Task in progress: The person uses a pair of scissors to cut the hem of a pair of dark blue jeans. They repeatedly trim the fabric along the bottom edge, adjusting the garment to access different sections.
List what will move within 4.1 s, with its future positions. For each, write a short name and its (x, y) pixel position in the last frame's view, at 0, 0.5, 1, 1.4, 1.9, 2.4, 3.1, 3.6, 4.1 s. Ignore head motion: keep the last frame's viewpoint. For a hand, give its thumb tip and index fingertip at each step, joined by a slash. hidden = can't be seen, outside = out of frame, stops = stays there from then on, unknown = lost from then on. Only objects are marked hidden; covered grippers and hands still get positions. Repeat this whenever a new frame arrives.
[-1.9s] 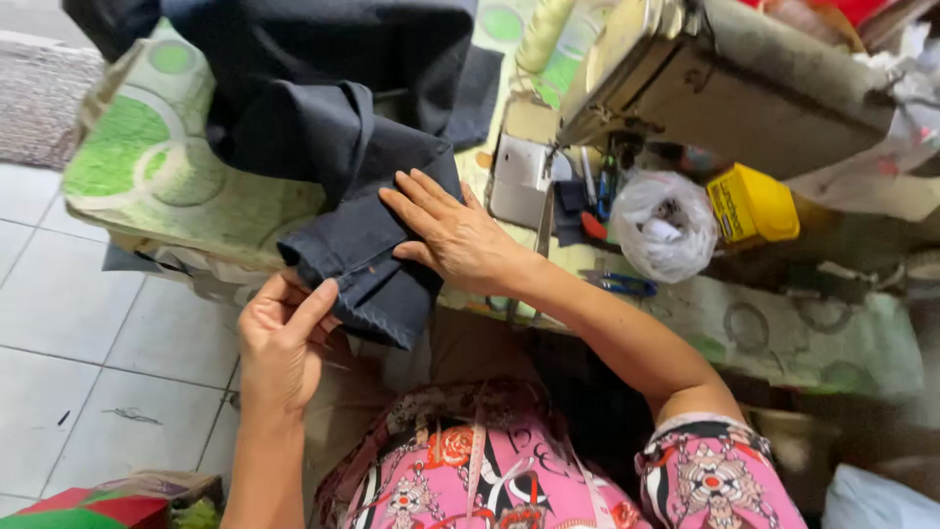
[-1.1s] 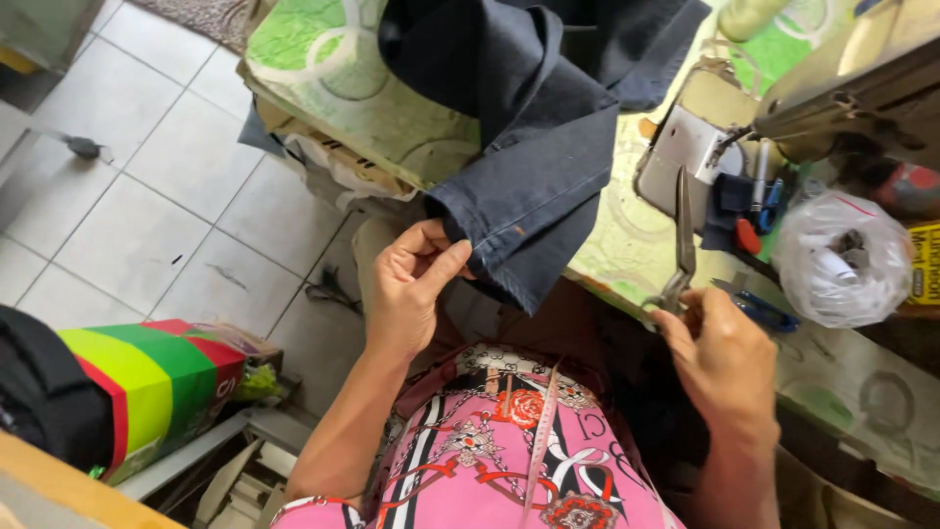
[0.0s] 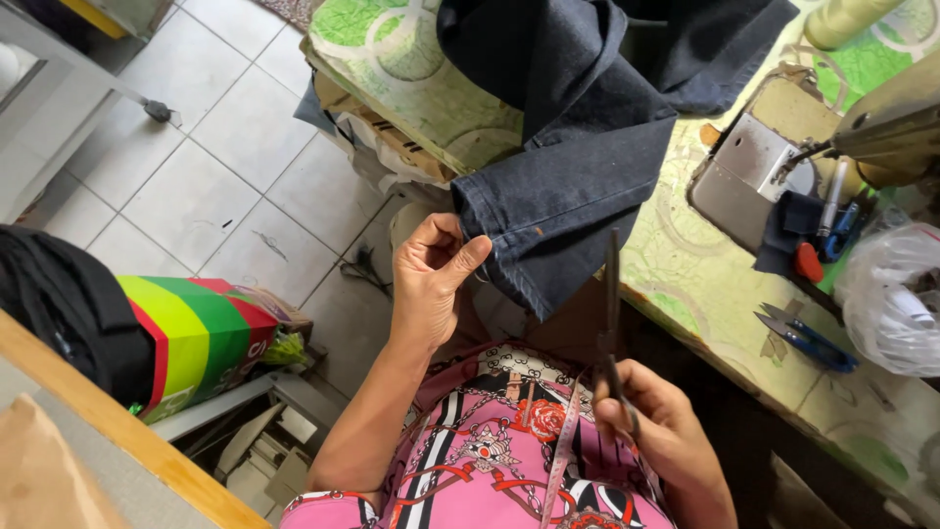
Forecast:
dark blue jeans: (580, 103) (590, 117) (598, 124) (598, 128) (605, 130) (605, 129) (595, 135) (582, 132) (572, 139)
large metal tailor's scissors: (609, 341) (573, 353) (567, 361) (553, 379) (564, 382) (583, 392) (577, 378) (573, 364) (570, 369)
left hand: (487, 242)/(463, 242) (492, 254)/(459, 253) (503, 256)/(460, 224) (498, 260)/(511, 248) (534, 263)/(525, 239) (559, 289)/(547, 262) (546, 300)/(532, 284) (537, 299)/(509, 288) (520, 262)/(519, 250)
right hand: (599, 409)/(603, 404) (573, 414)/(578, 411) (564, 413)/(578, 419) (566, 439)/(580, 441) (581, 461)/(575, 444) (583, 458)/(582, 440) (562, 435)/(589, 444) (568, 427)/(586, 428) (562, 427)/(588, 431)

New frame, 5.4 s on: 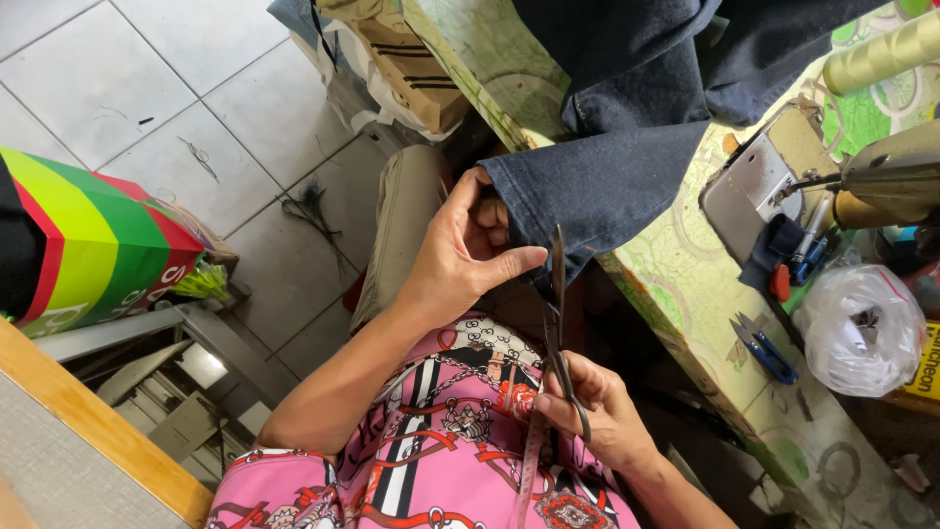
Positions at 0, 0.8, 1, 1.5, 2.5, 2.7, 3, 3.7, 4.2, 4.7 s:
dark blue jeans: (639, 103) (639, 101) (637, 98) (624, 90) (634, 96) (627, 96) (618, 94) (611, 92) (610, 89) (620, 98)
large metal tailor's scissors: (557, 338) (558, 329) (568, 326) (568, 314) (560, 336) (565, 336) (566, 328) (561, 317) (562, 313) (548, 331)
left hand: (543, 252)/(515, 190) (545, 265)/(517, 189) (535, 245)/(521, 197) (530, 249)/(510, 201) (514, 231)/(518, 190) (504, 233)/(493, 213) (501, 240)/(468, 215) (506, 250)/(484, 215) (509, 259)/(488, 216) (510, 185)/(485, 204)
right hand: (532, 400)/(564, 400) (536, 393)/(564, 394) (565, 396)/(583, 395) (568, 385)/(593, 382) (554, 398)/(586, 402) (555, 398)/(584, 401) (560, 388)/(587, 390) (558, 384)/(584, 384) (555, 380)/(597, 381) (538, 388)/(576, 393)

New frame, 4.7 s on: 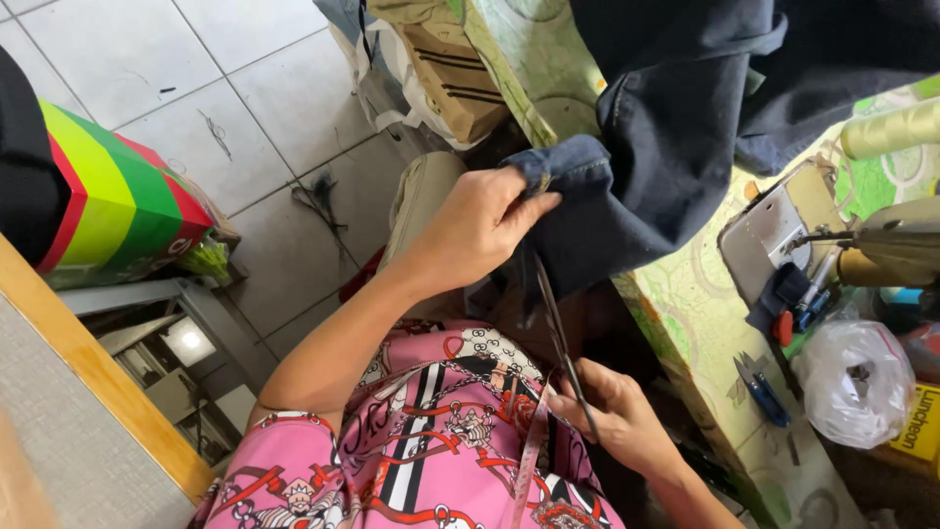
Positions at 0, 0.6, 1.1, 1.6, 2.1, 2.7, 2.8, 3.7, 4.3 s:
dark blue jeans: (676, 132) (652, 120) (646, 114) (643, 114) (640, 109) stops
large metal tailor's scissors: (562, 345) (540, 327) (534, 315) (540, 321) (538, 315) (526, 306) (523, 301) stops
left hand: (557, 200)/(528, 215) (494, 213)/(479, 185) (489, 226)/(481, 185) (493, 237)/(482, 193) (470, 206)/(468, 173) (461, 189)/(454, 173) (464, 192)/(458, 175) (477, 208)/(475, 195) (484, 213)/(466, 208)
right hand: (548, 400)/(584, 410) (537, 388)/(554, 393) (533, 374)/(551, 382) (531, 384)/(557, 387) (527, 380)/(559, 385) (522, 374)/(547, 381) (521, 371)/(541, 376) (515, 370)/(543, 375) (513, 363)/(538, 367)

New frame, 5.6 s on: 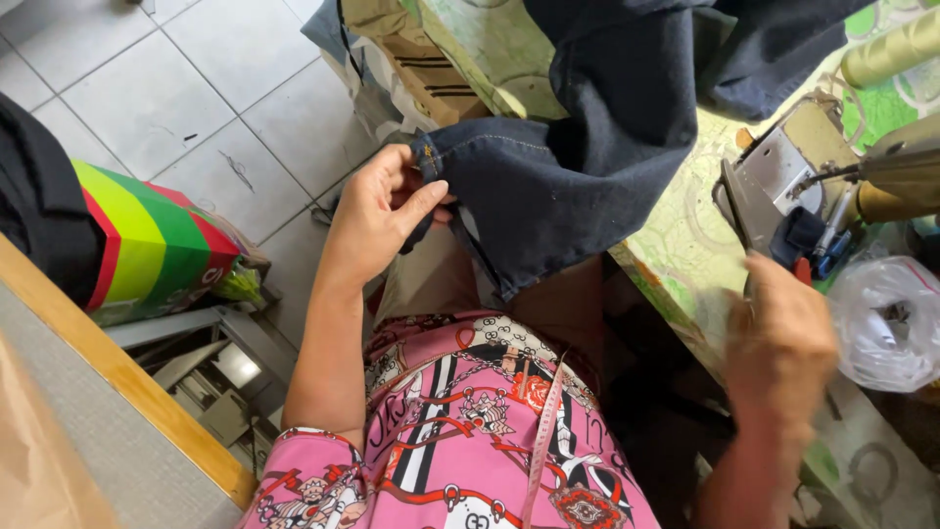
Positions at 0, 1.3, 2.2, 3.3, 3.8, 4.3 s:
dark blue jeans: (624, 118) outside outside (666, 67) (747, 61) (724, 99)
large metal tailor's scissors: (742, 242) hidden hidden (754, 248) (754, 248) (760, 272)
left hand: (444, 186)/(441, 168) (483, 102)/(490, 99) (467, 121)/(441, 121) (628, 84)/(605, 35) (666, 217)/(735, 154) (652, 253)/(685, 208)
right hand: (733, 295)/(749, 260) outside (633, 16)/(634, 12) (716, 86)/(660, 52) (777, 235)/(803, 178) (763, 330)/(785, 311)

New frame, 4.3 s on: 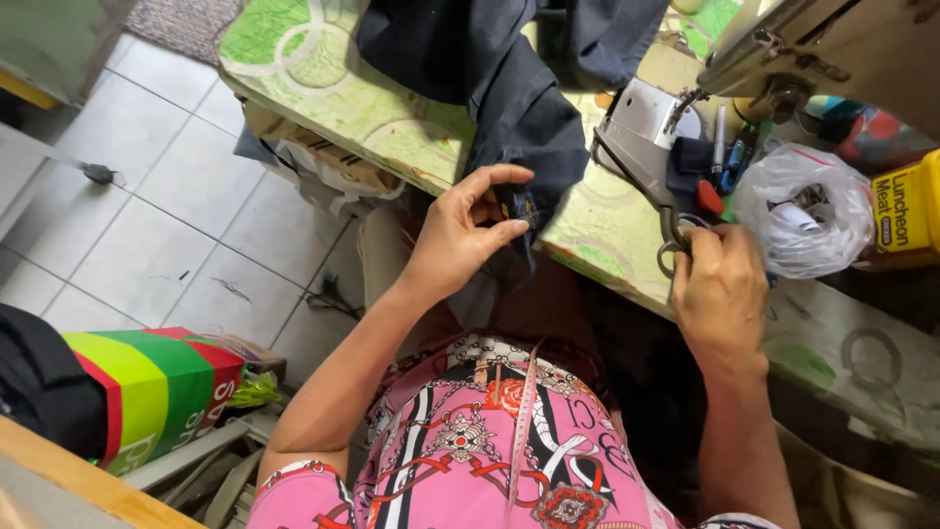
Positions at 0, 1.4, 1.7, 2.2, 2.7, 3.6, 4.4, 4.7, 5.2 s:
dark blue jeans: (514, 81) (524, 109) (529, 111) (525, 99) (525, 99) (515, 105) (517, 118) stops
large metal tailor's scissors: (656, 206) (559, 336) (553, 333) (548, 313) (556, 292) (557, 316) (555, 326) (558, 320) (563, 328)
left hand: (525, 229)/(531, 180) (519, 234)/(522, 197) (522, 232)/(524, 195) (535, 232)/(528, 186) (548, 245)/(532, 175) (547, 241)/(542, 205) (545, 253)/(555, 217) (547, 261)/(549, 200) (550, 270)/(553, 208)
right hand: (681, 257)/(690, 233) (574, 387)/(575, 388) (568, 388)/(573, 389) (560, 367)/(553, 367) (573, 347)/(554, 349) (545, 367)/(564, 369) (538, 380)/(544, 374) (541, 375)/(564, 377) (552, 384)/(568, 384)

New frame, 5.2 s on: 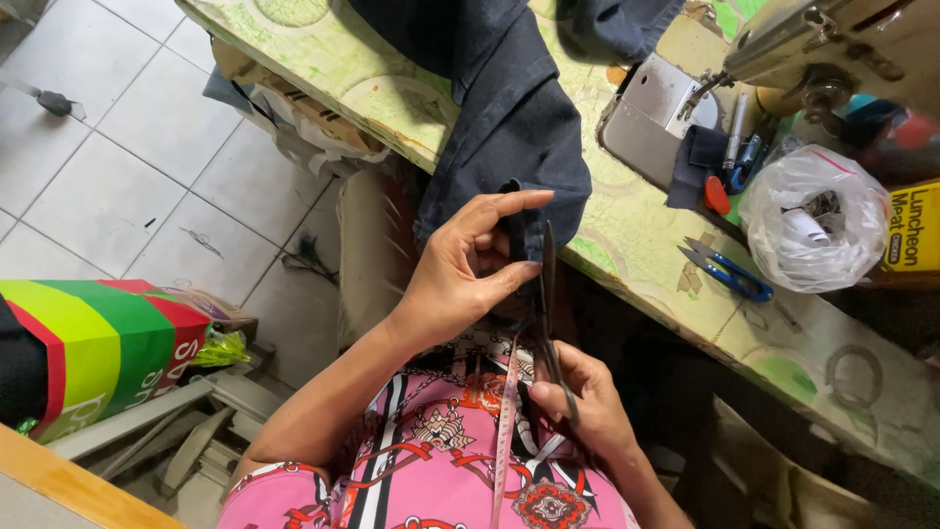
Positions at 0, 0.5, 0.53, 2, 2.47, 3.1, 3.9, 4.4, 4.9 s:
dark blue jeans: (517, 96) (507, 101) (505, 102) (452, 128) (445, 127) (445, 119) (428, 96) (407, 93) (396, 91)
large metal tailor's scissors: (546, 326) (552, 336) (554, 336) (532, 352) (531, 358) (515, 340) (509, 326) (496, 325) (491, 323)
left hand: (539, 269)/(549, 200) (519, 274)/(497, 226) (509, 270)/(494, 231) (452, 277)/(436, 230) (451, 285)/(425, 230) (454, 290)/(422, 230) (378, 223)/(374, 225) (385, 248)/(363, 209) (379, 253)/(350, 202)
right hand: (529, 387)/(546, 386) (532, 391)/(551, 393) (533, 390)/(555, 394) (530, 408)/(557, 396) (528, 415)/(557, 406) (516, 404)/(544, 396) (508, 376)/(536, 368) (498, 380)/(528, 373) (489, 381)/(517, 373)

